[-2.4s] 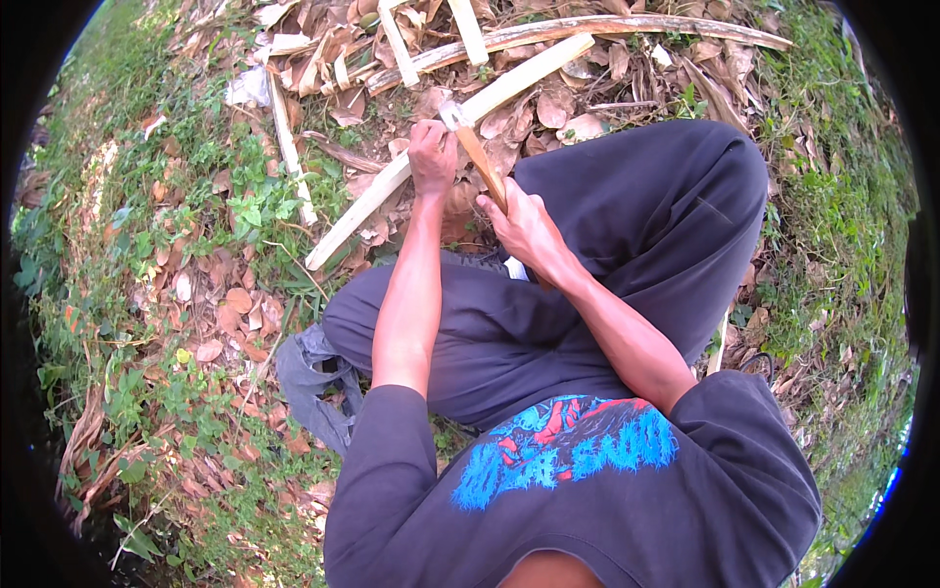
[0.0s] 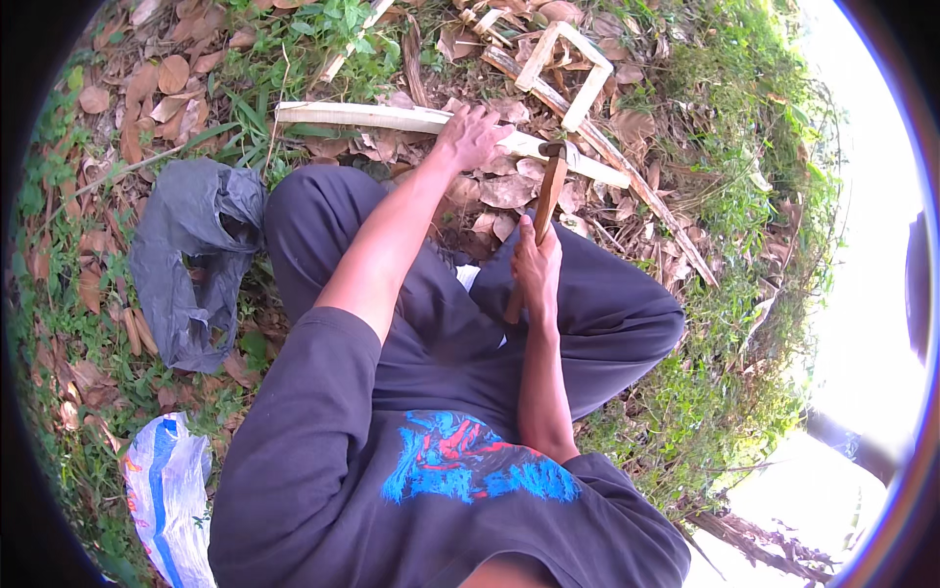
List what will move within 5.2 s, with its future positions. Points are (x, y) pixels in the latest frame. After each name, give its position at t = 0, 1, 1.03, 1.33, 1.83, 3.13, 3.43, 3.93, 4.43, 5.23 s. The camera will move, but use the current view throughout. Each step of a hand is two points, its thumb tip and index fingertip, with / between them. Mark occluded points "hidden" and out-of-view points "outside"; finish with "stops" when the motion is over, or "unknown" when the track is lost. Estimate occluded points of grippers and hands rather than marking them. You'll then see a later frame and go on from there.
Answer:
claw hammer with wooden handle: (546, 203) (549, 182) (544, 182) (535, 187) (551, 186) (553, 189) (555, 188) (545, 219) (583, 241) (563, 231)
long pale wooden strip: (411, 121) (408, 120) (409, 120) (409, 119) (409, 120) (410, 120) (409, 119) (406, 124) (415, 120) (433, 122)
left hand: (502, 149)/(512, 127) (504, 149)/(511, 128) (504, 149)/(511, 128) (505, 148)/(514, 125) (505, 150)/(513, 127) (504, 149)/(511, 128) (504, 148)/(511, 125) (504, 153)/(504, 132) (505, 138)/(494, 130) (504, 157)/(511, 125)
right hand: (525, 217)/(527, 236) (521, 200)/(526, 219) (519, 197)/(525, 217) (512, 202)/(520, 223) (526, 200)/(525, 220) (529, 202)/(524, 224) (533, 202)/(529, 224) (529, 237)/(528, 245) (563, 260)/(556, 273) (545, 245)/(541, 257)

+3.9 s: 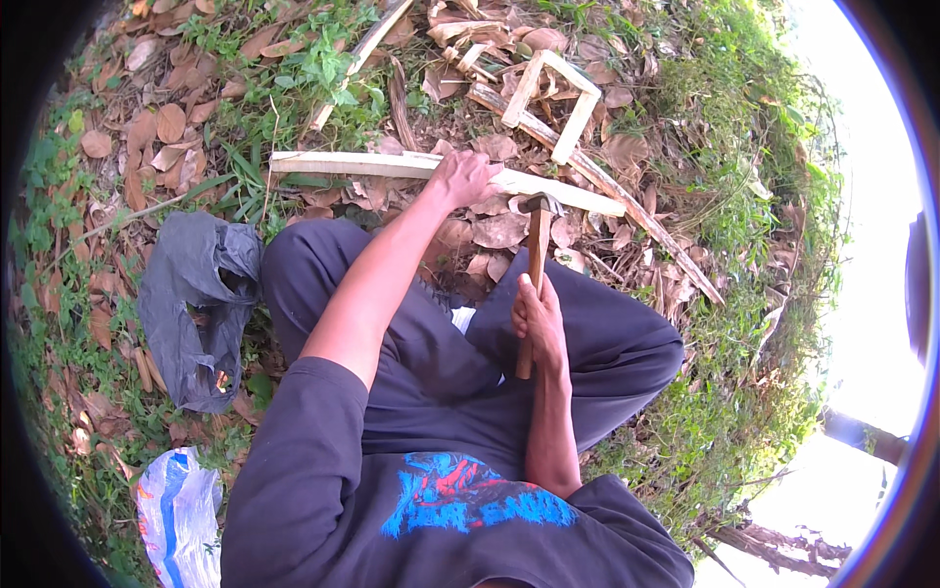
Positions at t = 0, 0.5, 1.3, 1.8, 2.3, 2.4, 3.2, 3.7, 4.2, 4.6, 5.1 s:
claw hammer with wooden handle: (538, 257) (576, 277) (556, 268) (548, 230) (550, 227) (547, 227) (536, 231) (553, 226) (530, 228) (549, 223) (554, 233)
long pale wooden strip: (399, 166) (407, 163) (424, 165) (414, 164) (404, 167) (406, 168) (411, 168) stops
right hand: (522, 277)/(522, 285) (556, 298)/(551, 311) (538, 285)/(535, 296) (526, 254)/(531, 261) (523, 250)/(529, 260) (519, 254)/(525, 266) (513, 252)/(518, 263) (524, 249)/(527, 258) (508, 249)/(514, 257) (519, 244)/(522, 257) (534, 251)/(530, 259)

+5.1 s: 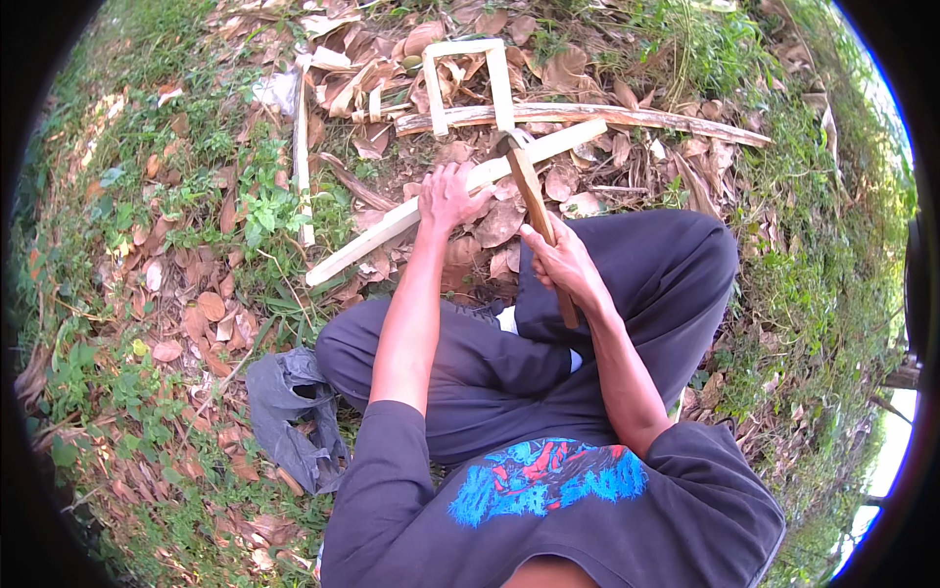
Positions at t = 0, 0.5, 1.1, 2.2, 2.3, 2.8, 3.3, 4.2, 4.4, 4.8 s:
claw hammer with wooden handle: (533, 200) (526, 199) (535, 202) (524, 185) (525, 191) (558, 192) (572, 209) (525, 208) stops
left hand: (489, 191)/(469, 166) (490, 190)/(472, 166) (492, 186)/(476, 160) (492, 185)/(475, 160) (493, 184)/(476, 160) (500, 185)/(479, 155) (497, 173)/(497, 169) (493, 172)/(489, 168) stops
right hand: (523, 229)/(530, 236) (523, 234)/(539, 241) (534, 242)/(551, 243) (524, 226)/(547, 222) (528, 225)/(550, 224) (555, 233)/(572, 244) (567, 244)/(578, 259) (523, 242)/(541, 248) stops

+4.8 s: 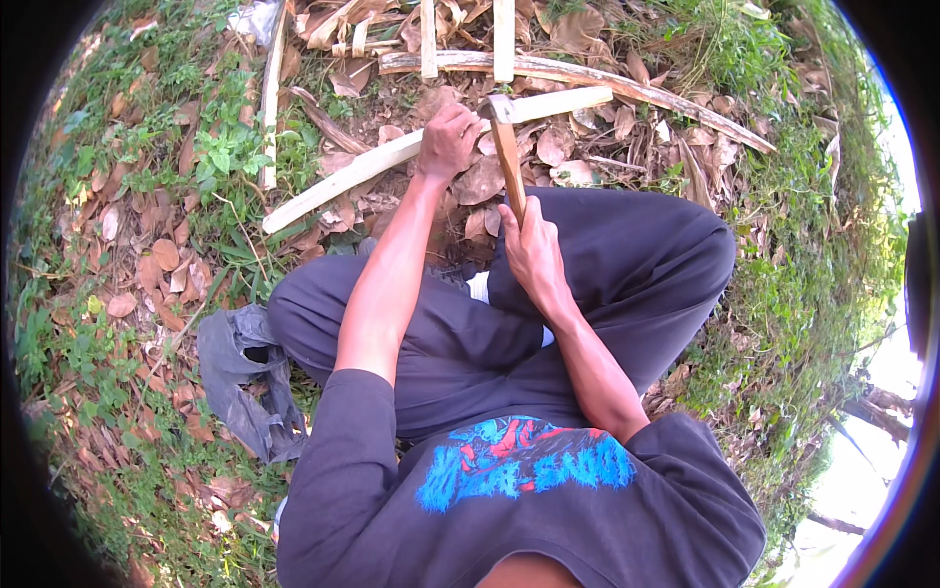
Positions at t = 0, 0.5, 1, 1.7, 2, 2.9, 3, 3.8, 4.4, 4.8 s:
long pale wooden strip: (378, 160) (380, 158) (380, 157) (379, 156) (380, 156) (377, 159) (376, 159) (363, 166) (305, 119) (331, 150)
left hand: (479, 123)/(475, 120) (478, 120)/(473, 112) (479, 121)/(473, 117) (478, 120)/(473, 122) (478, 123)/(470, 125) (477, 124)/(471, 124) (477, 127)/(473, 120) (430, 137)/(444, 120) (378, 65)/(394, 39) (406, 119)/(423, 106)
right hand: (503, 204)/(524, 213) (506, 207)/(524, 217) (508, 207)/(526, 216) (507, 197)/(528, 204) (503, 202)/(524, 208) (501, 208)/(522, 216) (504, 210)/(523, 219) (519, 217)/(535, 225) stops

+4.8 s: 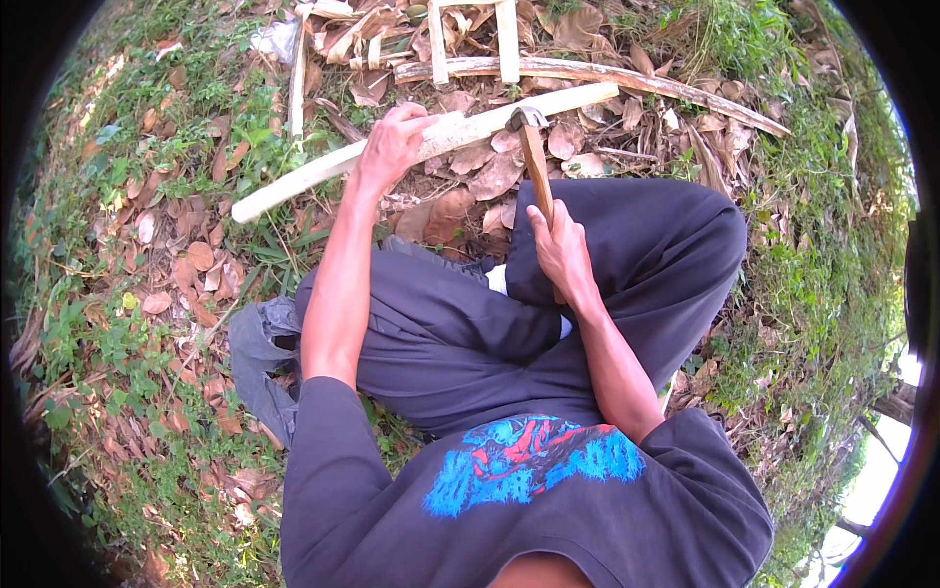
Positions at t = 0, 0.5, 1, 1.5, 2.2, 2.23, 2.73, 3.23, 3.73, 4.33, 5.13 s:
claw hammer with wooden handle: (539, 175) (542, 176) (540, 177) (522, 175) (494, 154) (494, 153) (500, 153) (503, 177) (497, 165) (500, 154) (493, 160)
long pale wooden strip: (357, 154) (379, 167) (380, 167) (378, 167) (373, 170) (373, 171) (378, 168) stops
left hand: (424, 124)/(440, 111) (438, 140)/(451, 131) (450, 142)/(454, 123) (453, 137)/(454, 122) (457, 136)/(457, 121) stops
right hand: (535, 206)/(549, 219) (536, 208)/(551, 223) (534, 211)/(548, 227) (520, 208)/(536, 219) (492, 187)/(516, 198) (491, 186)/(516, 197) (498, 188)/(521, 196) (501, 208)/(524, 213) (493, 196)/(519, 203) stops

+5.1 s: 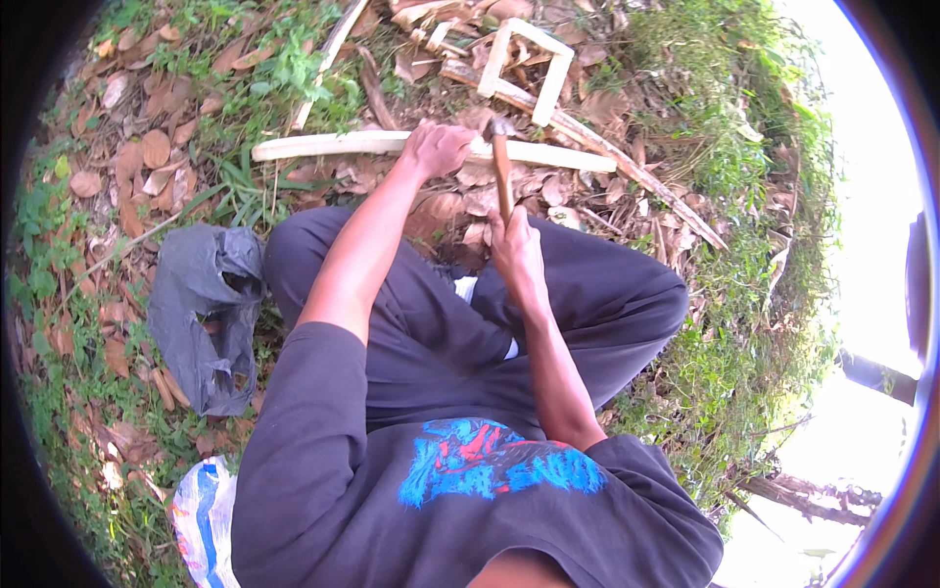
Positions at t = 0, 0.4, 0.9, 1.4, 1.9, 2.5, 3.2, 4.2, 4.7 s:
claw hammer with wooden handle: (504, 182) (505, 184) (533, 173) (513, 174) (525, 168) (522, 187) (536, 166) (514, 189) (522, 171)
right hand: (493, 212)/(509, 222) (494, 208)/(508, 222) (515, 200)/(526, 216) (497, 209)/(512, 220) (508, 200)/(524, 212) (508, 210)/(523, 217) (519, 199)/(534, 210) (507, 220)/(522, 227) (506, 209)/(521, 215)

